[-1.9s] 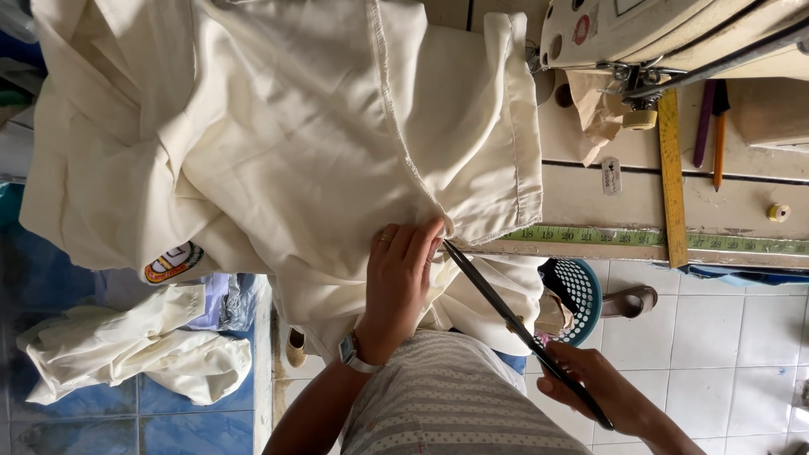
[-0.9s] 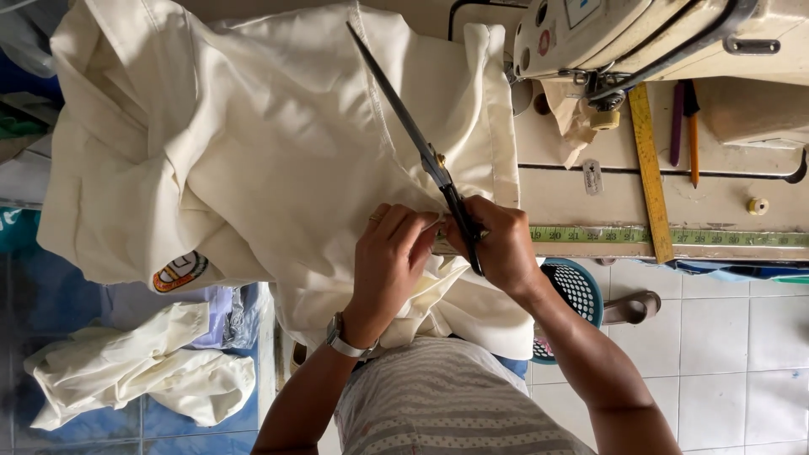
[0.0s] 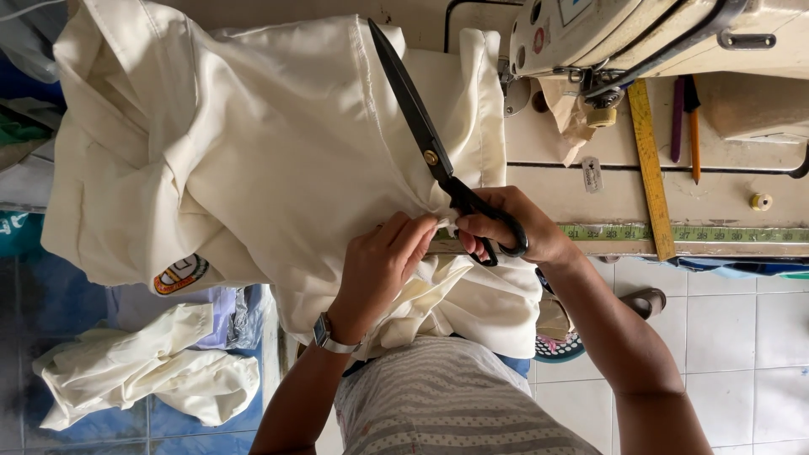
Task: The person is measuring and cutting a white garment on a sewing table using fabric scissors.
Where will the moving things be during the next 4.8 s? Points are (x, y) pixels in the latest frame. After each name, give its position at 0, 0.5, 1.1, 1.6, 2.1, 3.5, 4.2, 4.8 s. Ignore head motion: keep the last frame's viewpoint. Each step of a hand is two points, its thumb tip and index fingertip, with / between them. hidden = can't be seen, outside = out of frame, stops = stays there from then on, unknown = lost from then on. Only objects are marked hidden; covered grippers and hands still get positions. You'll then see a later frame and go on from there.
black fabric scissors: (436, 162) (535, 297) (542, 319) (539, 320) (539, 321) (518, 324) (522, 322) (523, 314)
white shirt with badge: (281, 162) (274, 157) (270, 159) (266, 161) (270, 161) (268, 165) (261, 167) (264, 172)
left hand: (434, 234)/(439, 222) (426, 235)/(426, 230) (421, 241)/(426, 235) (418, 243)/(426, 239) (414, 248)/(426, 244) (413, 258)/(418, 250) (413, 254)/(422, 253) (425, 262)/(434, 260)
right hand: (456, 225)/(460, 233) (538, 336)/(545, 340) (560, 369)/(577, 375) (556, 368)/(570, 373) (557, 367)/(580, 374) (530, 372)/(550, 377) (538, 370)/(555, 376) (542, 368)/(563, 372)

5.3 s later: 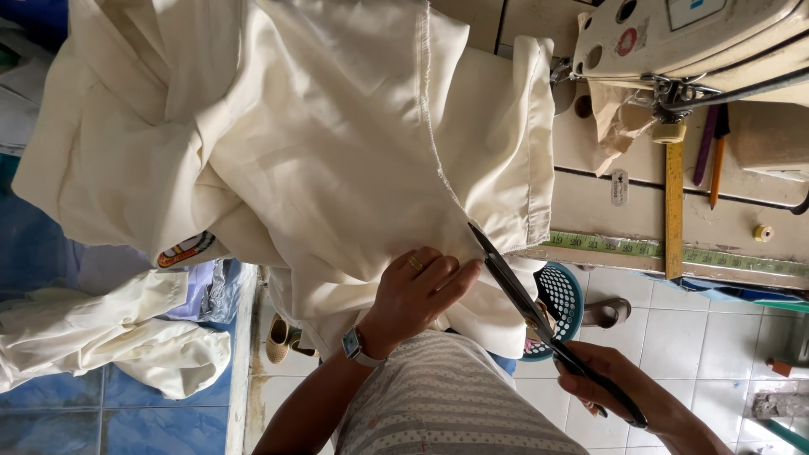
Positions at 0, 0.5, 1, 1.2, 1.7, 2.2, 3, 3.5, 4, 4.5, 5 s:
black fabric scissors: (541, 326) (542, 328) (535, 329) (533, 333) (540, 321) (527, 315) (514, 309) (497, 293) (493, 290) (474, 278) (458, 258)
left hand: (460, 261)/(476, 263) (453, 268)/(473, 268) (454, 268)/(470, 270) (456, 270)/(472, 269) (454, 272)/(470, 273) (462, 277)/(474, 281) (463, 284)/(476, 284) (454, 285)/(452, 262) (401, 199)/(400, 169) stops
right hand: (558, 380)/(571, 385) (560, 382)/(567, 385) (554, 382)/(567, 392) (550, 385)/(565, 397) (556, 376)/(571, 383) (538, 369)/(552, 371) (525, 363)/(531, 364) (505, 350)/(516, 353) (498, 344)/(509, 352) (474, 332)/(483, 338) (455, 315)/(462, 326)

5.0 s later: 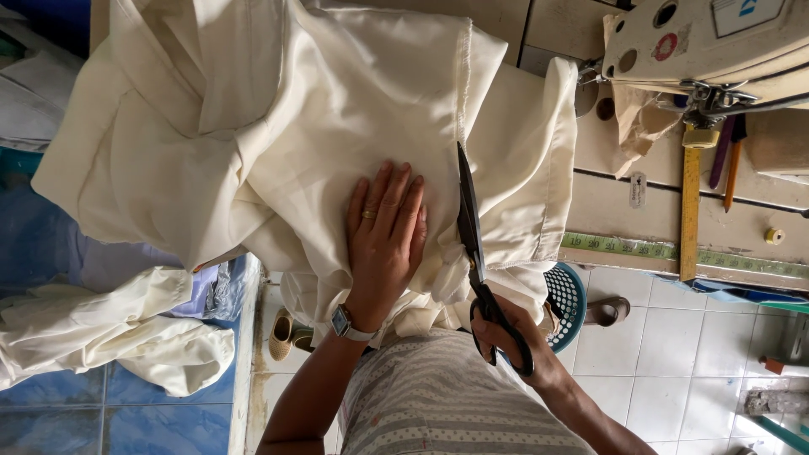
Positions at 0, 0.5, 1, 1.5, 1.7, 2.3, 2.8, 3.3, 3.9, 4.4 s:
black fabric scissors: (475, 265) (474, 262) (467, 236) (464, 227) (463, 226) (462, 221) (466, 209) (472, 189) (477, 169) (480, 161)
right hand: (472, 323)/(479, 334) (469, 316)/(478, 332) (464, 298)/(470, 315) (462, 289)/(455, 308) (460, 289)/(454, 306) (458, 285)/(454, 301) (463, 272)/(458, 294) (472, 255)/(470, 279) (485, 237)/(477, 258) (488, 232)/(483, 254)

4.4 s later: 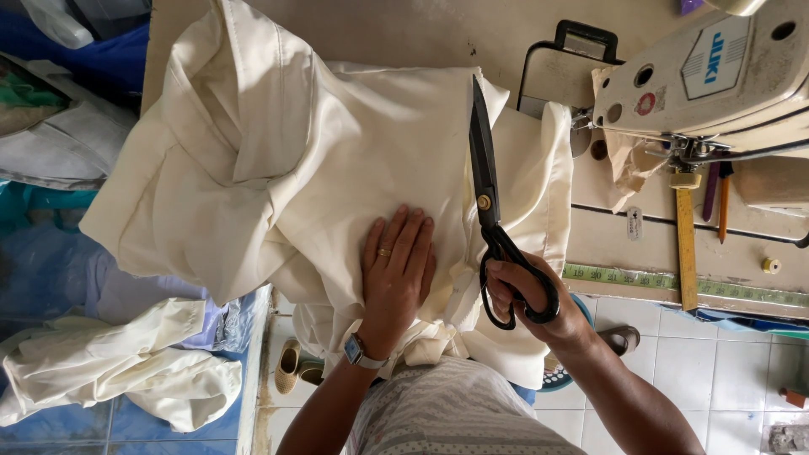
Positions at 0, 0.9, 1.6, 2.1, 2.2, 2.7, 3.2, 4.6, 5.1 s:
black fabric scissors: (485, 202) (488, 195) (490, 191) (491, 196) (493, 198) (519, 252) (651, 327) (728, 231) (728, 231)
white shirt with badge: (345, 202) (345, 202) (345, 202) (345, 202) (345, 202) (345, 202) (360, 208) (406, 228) (114, 105)
left hand: (432, 243)/(432, 219) (435, 245)/(435, 223) (436, 247)/(439, 226) (439, 252)/(442, 230) (440, 254)/(443, 232) (308, 224)/(263, 190) (318, 186)/(292, 157) (320, 309)/(299, 287) unknown
right hand: (495, 267)/(492, 287) (499, 256)/(496, 271) (499, 255)/(498, 273) (497, 257)/(498, 275) (498, 259)/(499, 278) (524, 312)/(530, 332) (637, 358)/(644, 365) (531, 207)/(545, 179) outside

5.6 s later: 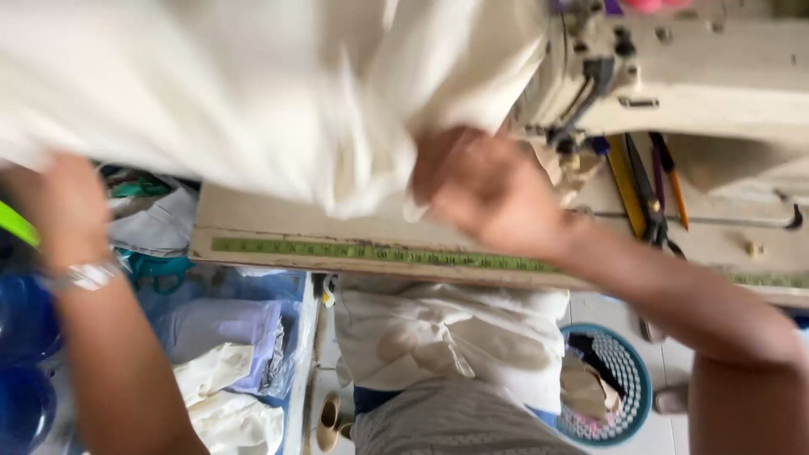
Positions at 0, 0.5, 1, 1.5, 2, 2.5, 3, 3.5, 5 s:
white shirt with badge: (291, 95) (337, 170) (340, 168) (326, 169) (328, 188) (333, 174) (337, 174) (332, 184) (347, 188)
left hand: (74, 136)/(67, 135) (256, 240)/(266, 212) (133, 162)/(123, 160) (265, 91)/(257, 41) (441, 277)/(438, 253) (411, 196)/(412, 198) (449, 243)/(451, 242) (434, 241)/(436, 233) (459, 252)/(456, 250)
right hand: (459, 171)/(445, 175) (493, 209)/(483, 197) (480, 203)/(493, 202) (465, 193)/(479, 159) (465, 187)/(454, 165) (467, 209)/(469, 187) (534, 216)/(523, 206) (627, 261)/(628, 246) (660, 276)/(676, 262)

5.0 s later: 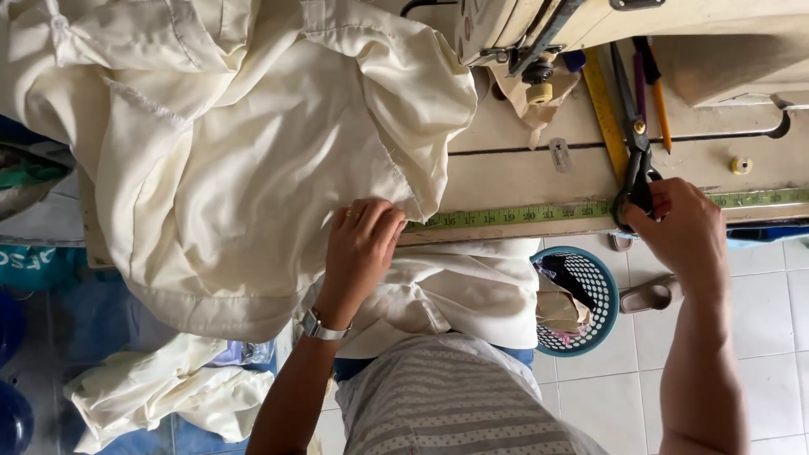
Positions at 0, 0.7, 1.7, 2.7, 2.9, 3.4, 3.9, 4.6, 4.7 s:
black fabric scissors: (638, 131) (490, 317) (462, 290) (457, 286) (460, 281) (462, 287) (462, 304) (457, 252) (461, 258)
white shirt with badge: (253, 152) (243, 153) (243, 156) (242, 155) (243, 155) (245, 156) (231, 165) (244, 159) (247, 155)
left hand: (403, 220)/(399, 218) (383, 175)/(385, 184) (401, 182)/(397, 190) (410, 175)/(404, 184) (408, 175)/(406, 185) (427, 223)/(428, 216) (366, 200)/(374, 194) (384, 213)/(387, 211) (386, 211)/(393, 208)
right hand: (634, 211)/(652, 192) (503, 368)/(507, 363) (464, 342)/(478, 349) (458, 335)/(466, 342) (460, 333)/(468, 342) (461, 337)/(473, 345) (467, 355)/(488, 358) (489, 296)/(482, 323) (485, 305)/(481, 331)

